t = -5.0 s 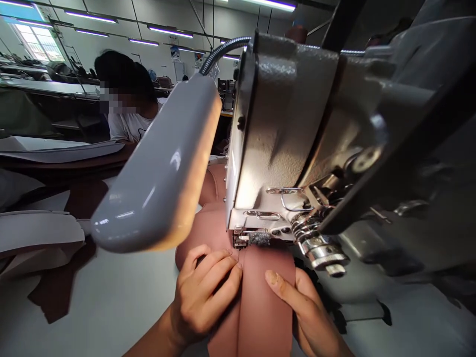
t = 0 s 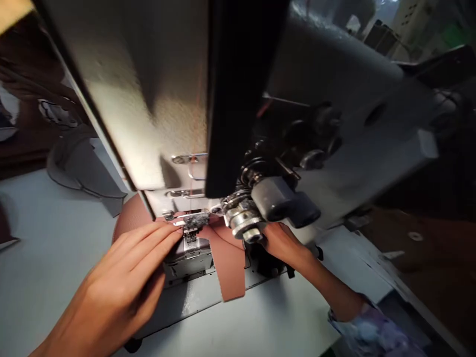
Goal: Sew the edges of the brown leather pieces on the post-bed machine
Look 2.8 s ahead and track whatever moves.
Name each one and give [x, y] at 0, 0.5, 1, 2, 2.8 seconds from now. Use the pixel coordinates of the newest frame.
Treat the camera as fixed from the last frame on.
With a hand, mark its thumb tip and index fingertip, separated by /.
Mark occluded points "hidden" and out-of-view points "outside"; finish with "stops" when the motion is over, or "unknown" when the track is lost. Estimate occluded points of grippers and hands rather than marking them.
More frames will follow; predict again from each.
brown leather piece: [190, 233] [188, 230] [173, 232] stops
left hand: [161, 267]/[183, 233] [171, 262]/[188, 237] [224, 290]/[219, 296] [184, 303]/[205, 293] [197, 305]/[206, 304]
right hand: [259, 236]/[257, 239] [261, 249]/[258, 249] [222, 293]/[229, 296] [207, 260]/[189, 251] unknown

